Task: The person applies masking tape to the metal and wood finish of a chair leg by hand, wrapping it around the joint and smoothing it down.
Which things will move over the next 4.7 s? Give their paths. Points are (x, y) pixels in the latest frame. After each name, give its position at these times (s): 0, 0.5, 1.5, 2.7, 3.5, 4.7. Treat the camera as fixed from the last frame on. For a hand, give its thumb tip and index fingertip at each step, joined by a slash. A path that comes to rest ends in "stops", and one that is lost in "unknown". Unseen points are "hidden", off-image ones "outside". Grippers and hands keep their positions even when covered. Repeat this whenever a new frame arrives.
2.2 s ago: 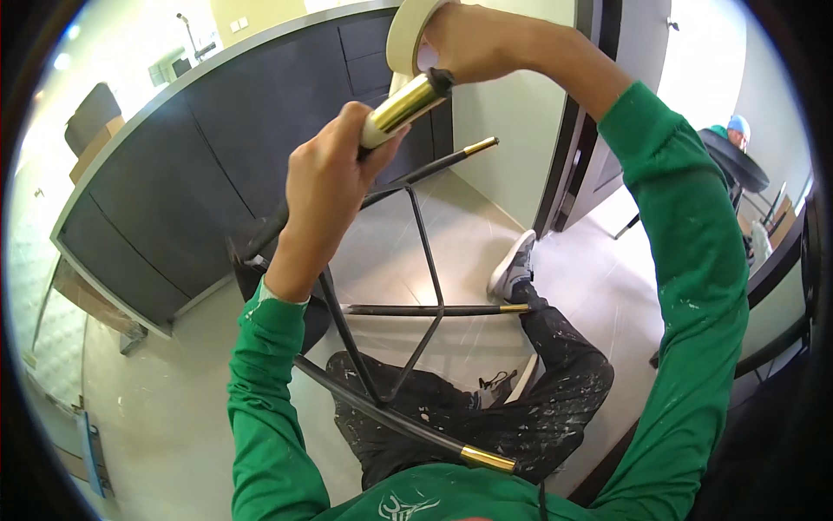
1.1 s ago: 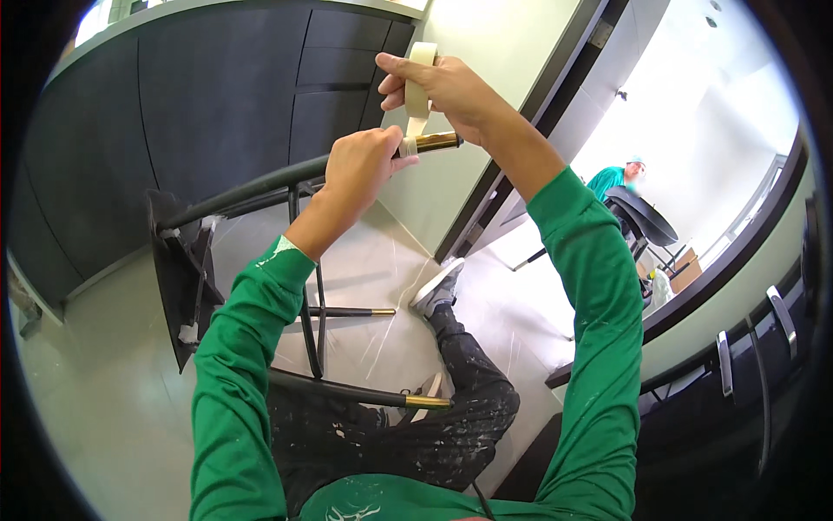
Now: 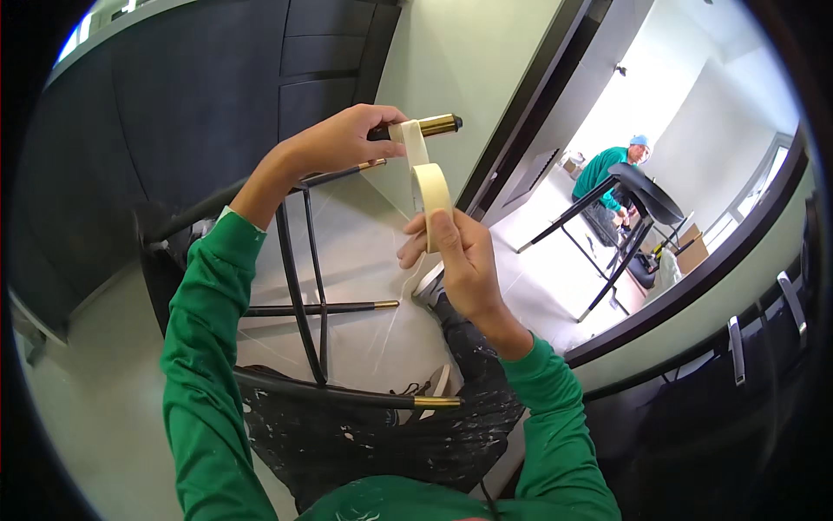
black stool with gold-tipped legs: (295, 297) (295, 287) (307, 292) (292, 291) (304, 289) (325, 309)
roll of masking tape: (432, 204) (409, 204) (393, 187) (420, 85) (439, 217) (417, 147)
left hand: (404, 152)/(407, 139) (408, 125)/(404, 139) (419, 156)/(381, 148) (421, 163)/(417, 164) (424, 162)/(419, 168) (407, 161)/(379, 154)
right hand: (435, 215)/(410, 230) (412, 177)/(409, 166) (400, 160)/(384, 157) (419, 104)/(406, 94) (442, 271)/(443, 237) (402, 119)/(404, 132)

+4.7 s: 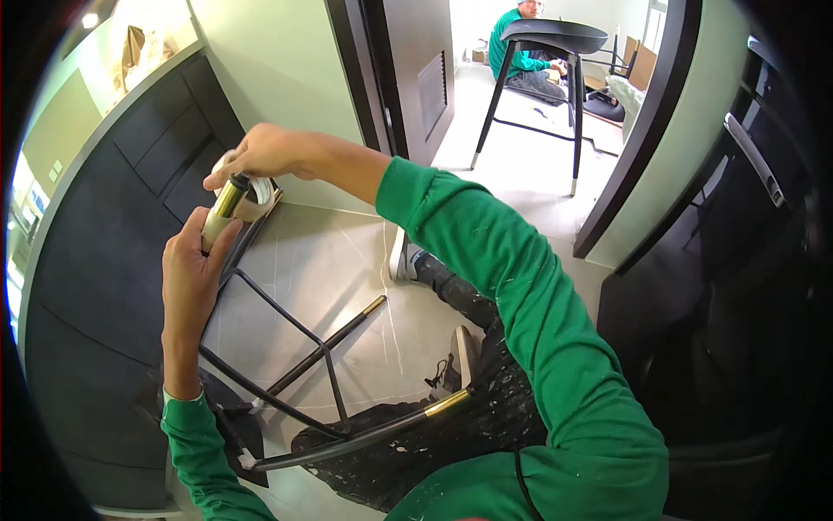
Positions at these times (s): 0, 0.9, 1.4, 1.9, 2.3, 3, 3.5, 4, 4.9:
black stool with gold-tipped legs: (264, 391) (243, 390) (237, 391) (245, 397) (251, 395) (237, 408) (230, 404) (252, 390) (301, 349)
roll of masking tape: (250, 190) (163, 170) (236, 250) (301, 266) (289, 233) (185, 184) (294, 290) (356, 289) (312, 249)
left hand: (234, 222)/(216, 233) (246, 219)/(232, 216) (240, 225)/(240, 202) (260, 236)/(244, 234) (261, 242)/(236, 251) (283, 257)/(268, 243) (272, 271)/(277, 221) (257, 244)/(265, 238) (241, 246)/(233, 246)
right hand: (212, 186)/(233, 186) (162, 200)/(168, 175) (260, 303)/(267, 276) (313, 309)/(332, 293) (313, 261)/(303, 257) (161, 186)/(180, 184) (328, 360)/(332, 322) (360, 328)/(389, 304) (299, 248)/(298, 244)

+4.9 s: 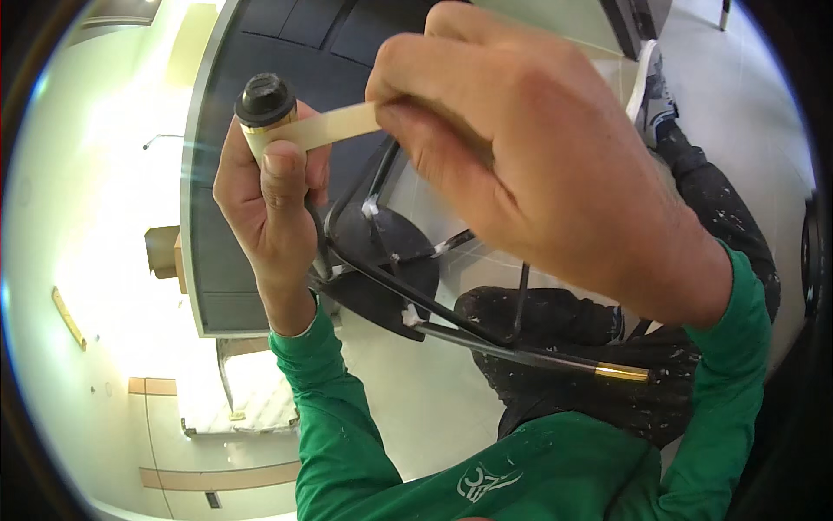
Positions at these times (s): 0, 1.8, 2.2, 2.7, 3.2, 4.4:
black stool with gold-tipped legs: (404, 287) (341, 269) (342, 249) (356, 216) (363, 210) (319, 229)
roll of masking tape: (436, 111) (456, 49) (423, 42) (404, 32) (391, 12) (177, 119)
left hand: (268, 144)/(311, 119) (503, 128)/(444, 117) (562, 227)/(493, 207) (604, 300)/(556, 230) (600, 326)/(547, 250) (518, 286)/(573, 237)
right hand: (403, 112)/(407, 103) (479, 55)/(417, 47) (424, 60)/(405, 54) (459, 89)/(389, 74) (478, 122)/(371, 113) (211, 164)/(182, 148)

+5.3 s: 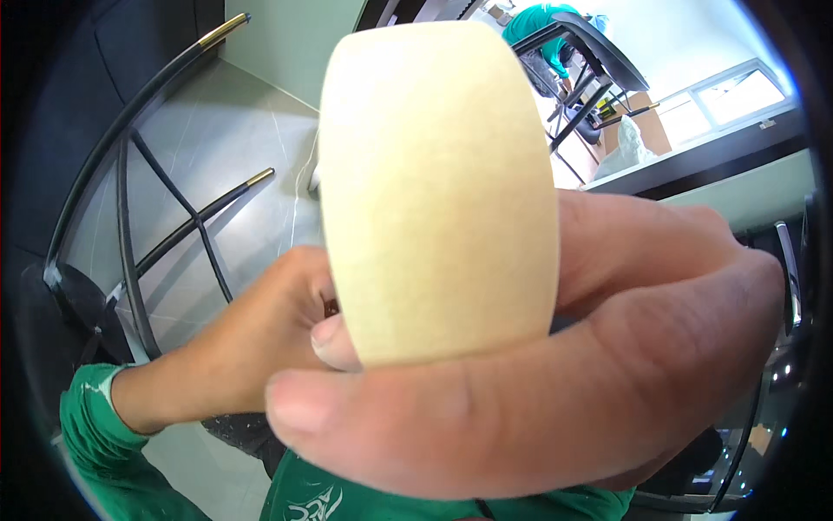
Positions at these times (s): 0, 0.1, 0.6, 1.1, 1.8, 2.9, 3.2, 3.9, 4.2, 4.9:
black stool with gold-tipped legs: (131, 274) (130, 296) (125, 323) (113, 345) (122, 369) (158, 339) (172, 300) (300, 309) (296, 277) (259, 175)
roll of masking tape: (440, 202) (459, 244) (469, 476) (444, 438) (455, 471) (414, 415) (409, 390) (351, 273) (330, 238) (303, 212)
left hand: (420, 361)/(443, 317) (432, 356)/(452, 316) (398, 307)/(411, 273) (363, 315)/(388, 266) (343, 341)/(399, 289) (338, 365)/(364, 273) (328, 361)/(353, 269) (327, 377)/(250, 245) (349, 359)/(214, 222) (340, 446)/(152, 327)
right hand: (425, 350)/(383, 334) (431, 383)/(394, 385) outside/(565, 423) (469, 369)/(403, 360) (409, 408)/(383, 426) (381, 376)/(362, 376) (372, 361)/(360, 357) (340, 336)/(345, 310) (319, 314)/(332, 288) (311, 322)/(330, 304)

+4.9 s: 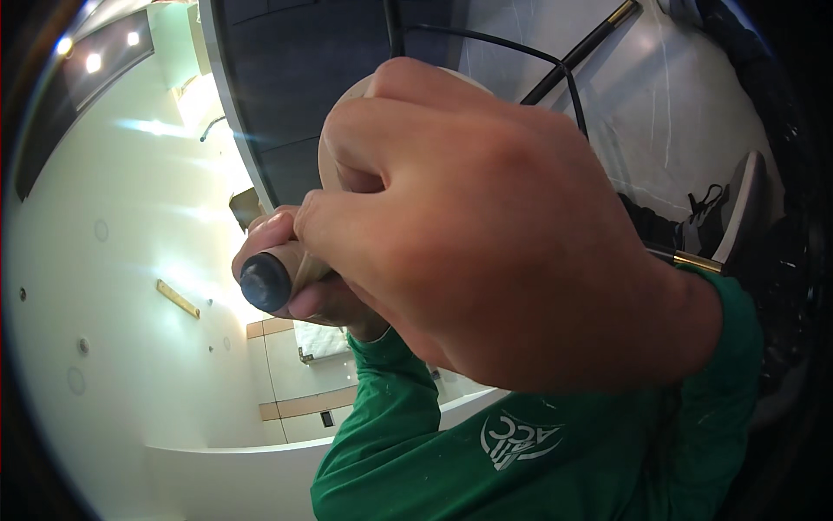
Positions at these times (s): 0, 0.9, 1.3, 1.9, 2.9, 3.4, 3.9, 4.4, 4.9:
black stool with gold-tipped legs: (397, 49) (388, 31) (386, 20) (373, 19) (432, 190) (437, 189) (440, 196) (471, 157) (484, 132)
roll of masking tape: (345, 117) (326, 130) (311, 140) hidden (459, 169) (536, 186) (606, 185) (731, 213) (726, 190)
left hand: (320, 357)/(281, 232) (322, 330)/(283, 230) (333, 313)/(280, 271) (270, 260)/(278, 208) (310, 166)/(298, 191) (299, 337)/(347, 164) (352, 250)/(308, 179) (423, 204)/(362, 173) (425, 168)/(394, 178)
right hand: (378, 249)/(375, 240) (380, 269)/(397, 256) (361, 268)/(382, 255) (339, 243)/(353, 221) (439, 230)/(415, 244) (507, 230)/(502, 237) (593, 219)/(594, 221) (718, 197)/(724, 197) (713, 177)/(719, 177)

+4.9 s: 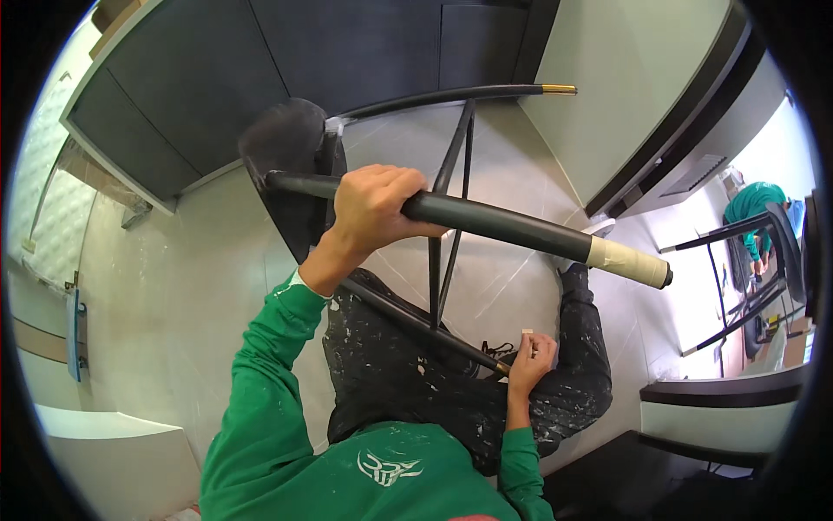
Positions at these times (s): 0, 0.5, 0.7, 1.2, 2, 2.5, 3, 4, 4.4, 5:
black stool with gold-tipped legs: (423, 215) (407, 199) (396, 181) (395, 176) (358, 181) (330, 187) (319, 198) (353, 189) (375, 201) (369, 204)
roll of masking tape: (531, 346) (511, 317) (501, 318) (534, 321) (544, 333) (544, 317) (547, 308) (524, 357) stops
left hand: (444, 216)/(414, 193) (423, 207)/(399, 185) (402, 210)/(382, 188) (397, 191)/(381, 173) (351, 222)/(327, 201) (278, 243)/(265, 215) (245, 291)/(239, 282) (490, 200)/(490, 234) (494, 221)/(491, 253) (518, 243)/(518, 277)
right hand: (526, 337)/(529, 339) (507, 313)/(510, 313) (502, 314)/(505, 315) (533, 317)/(536, 319) (544, 320)/(547, 323) (557, 298)/(557, 297) (565, 294)/(563, 292) (536, 345)/(535, 345) stops

